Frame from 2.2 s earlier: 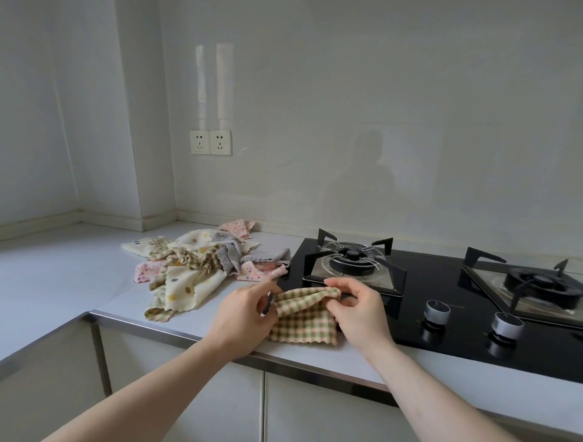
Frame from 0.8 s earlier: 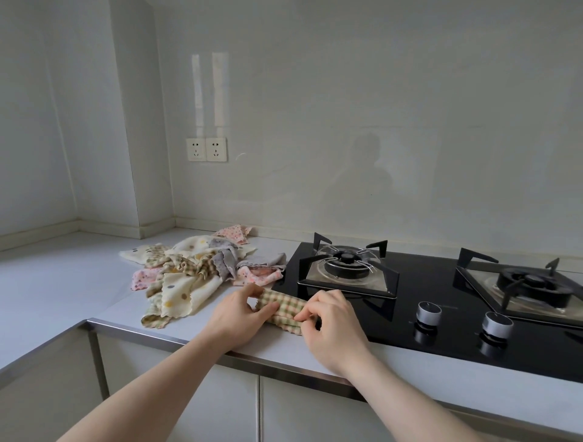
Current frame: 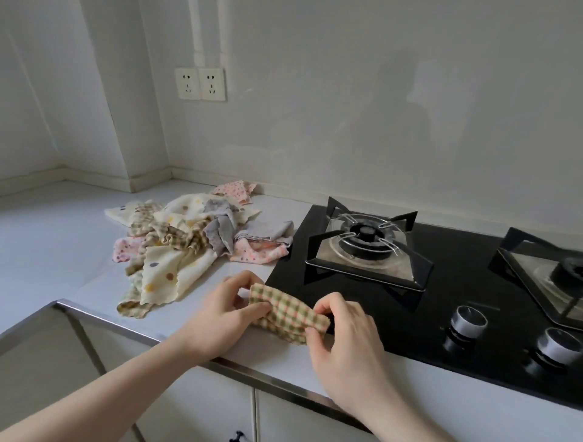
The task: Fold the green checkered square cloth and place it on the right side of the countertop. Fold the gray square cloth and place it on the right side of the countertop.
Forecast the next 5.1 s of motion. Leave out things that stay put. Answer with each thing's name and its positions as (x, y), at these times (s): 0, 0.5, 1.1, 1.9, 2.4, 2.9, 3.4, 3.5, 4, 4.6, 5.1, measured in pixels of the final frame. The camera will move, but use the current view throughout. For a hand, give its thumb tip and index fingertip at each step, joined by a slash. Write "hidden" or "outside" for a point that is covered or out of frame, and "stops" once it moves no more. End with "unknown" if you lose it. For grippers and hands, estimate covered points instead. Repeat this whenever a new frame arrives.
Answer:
green checkered cloth: (288, 314) outside hidden hidden hidden hidden hidden outside hidden hidden hidden
left hand: (268, 305)/(267, 299) (312, 258)/(300, 270) outside unknown
right hand: (309, 330)/(315, 322) (384, 282)/(382, 272) unknown

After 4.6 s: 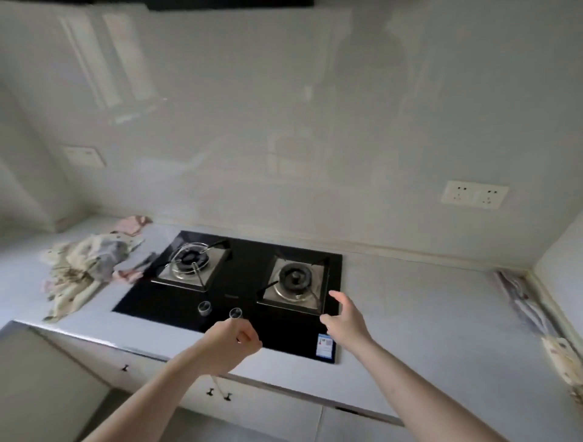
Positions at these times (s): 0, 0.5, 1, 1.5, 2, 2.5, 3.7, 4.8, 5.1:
left hand: (261, 344)/(260, 346) (81, 361)/(80, 353) (13, 336)/(11, 326) (23, 299)/(27, 293) (68, 307)/(67, 299) (72, 309)/(68, 298) (95, 293)/(100, 278) (110, 295)/(116, 273) (93, 289)/(88, 268)
right hand: (324, 320)/(328, 296) (155, 321)/(151, 295) (91, 300)/(86, 281) (75, 290)/(79, 275) (96, 305)/(101, 293) (91, 309)/(98, 295) (103, 307)/(111, 298) (124, 310)/(123, 308) (123, 309)/(122, 307)

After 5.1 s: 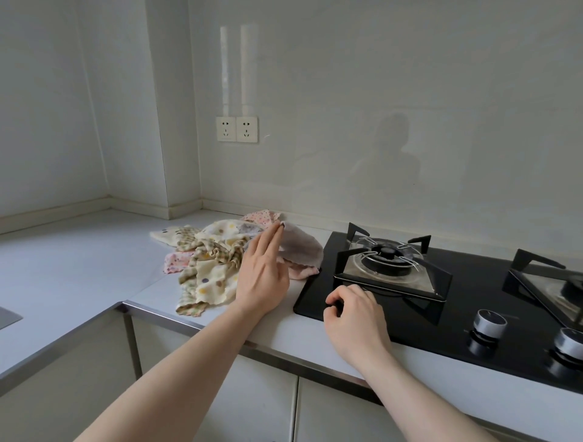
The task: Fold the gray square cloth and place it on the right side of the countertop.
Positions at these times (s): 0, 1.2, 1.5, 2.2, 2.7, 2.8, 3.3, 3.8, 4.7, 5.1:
gray dotted cloth: (299, 246) (307, 263) (306, 267) (296, 282) (320, 280) (328, 275) (341, 276) (358, 360) (394, 258) (369, 342)
left hand: (278, 263)/(278, 227) (291, 271)/(297, 270) (303, 239)/(316, 240) (301, 210)/(315, 206) (271, 209)/(265, 220) (275, 196)/(266, 205) (317, 246)/(297, 246) (305, 392)/(289, 382) (327, 238)/(321, 242) (306, 347)/(276, 347)
right hand: (333, 304)/(327, 301) (328, 303)/(332, 290) (310, 308)/(319, 288) (313, 299)/(314, 300) (403, 242)/(372, 239) (412, 229)/(381, 225) (433, 261)/(420, 269) (460, 358)/(467, 381) (482, 269)/(481, 292) (456, 342)/(459, 365)

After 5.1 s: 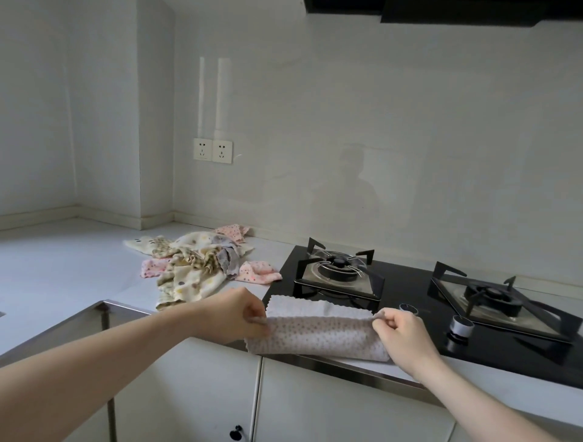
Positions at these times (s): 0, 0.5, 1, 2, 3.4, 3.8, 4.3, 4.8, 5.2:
gray dotted cloth: (319, 330) (321, 315) (322, 319) (321, 317) (292, 315) (294, 316) (288, 303) (287, 298) (289, 303)
left hand: (269, 327)/(246, 329) (279, 286)/(279, 283) (285, 294)/(278, 288) (278, 294)/(271, 278) (266, 286)/(264, 284) (277, 295)/(271, 284) (270, 290)/(269, 295) (269, 289)/(272, 284) (268, 294)/(271, 296)
right hand: (379, 323)/(379, 338) (371, 305)/(371, 295) (375, 313)/(379, 294) (365, 305)/(381, 291) (308, 290)/(309, 278) (304, 303)/(313, 292) (303, 290)/(299, 284) (312, 300)/(305, 294) (314, 310)/(309, 308)

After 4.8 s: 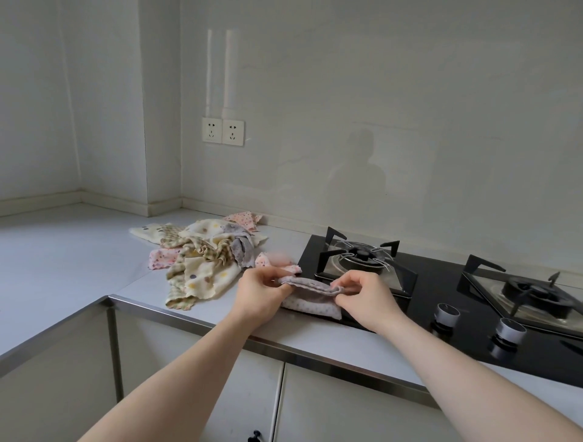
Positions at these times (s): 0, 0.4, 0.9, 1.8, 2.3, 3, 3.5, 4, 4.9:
gray dotted cloth: (311, 296) (314, 302) (310, 304) (312, 299) (314, 299) (320, 313) (407, 228) outside outside
left hand: (291, 285)/(295, 280) (290, 291)/(294, 294) (301, 297)/(294, 283) (298, 288)/(287, 290) (298, 283)/(287, 290) (299, 288)/(294, 287) (377, 173)/(369, 174) outside outside
right hand: (339, 299)/(332, 292) (341, 309)/(337, 307) (335, 302)/(341, 315) (333, 313)/(337, 298) (335, 306)/(343, 300) (337, 308)/(342, 294) (452, 190)/(443, 184) outside outside

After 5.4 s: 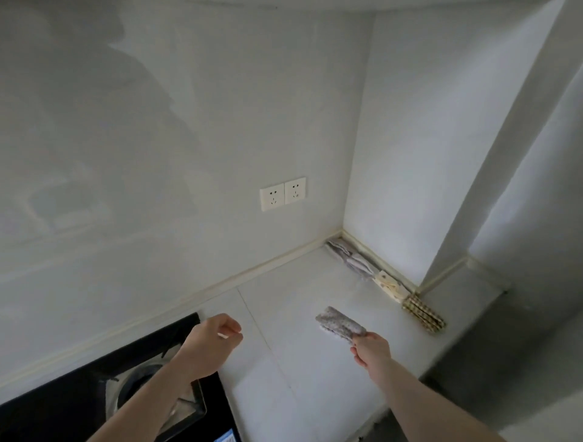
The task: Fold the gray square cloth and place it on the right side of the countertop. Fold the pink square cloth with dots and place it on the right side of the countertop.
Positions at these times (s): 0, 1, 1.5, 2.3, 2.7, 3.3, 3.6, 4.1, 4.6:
gray dotted cloth: (342, 324) (331, 277) (327, 259) (327, 259) hidden hidden hidden hidden hidden
left hand: (239, 334)/(240, 331) (256, 317)/(255, 316) (248, 333)/(247, 331) outside outside unknown
right hand: (356, 338)/(355, 341) (347, 291)/(342, 287) (324, 277)/(323, 277) outside outside outside outside outside outside

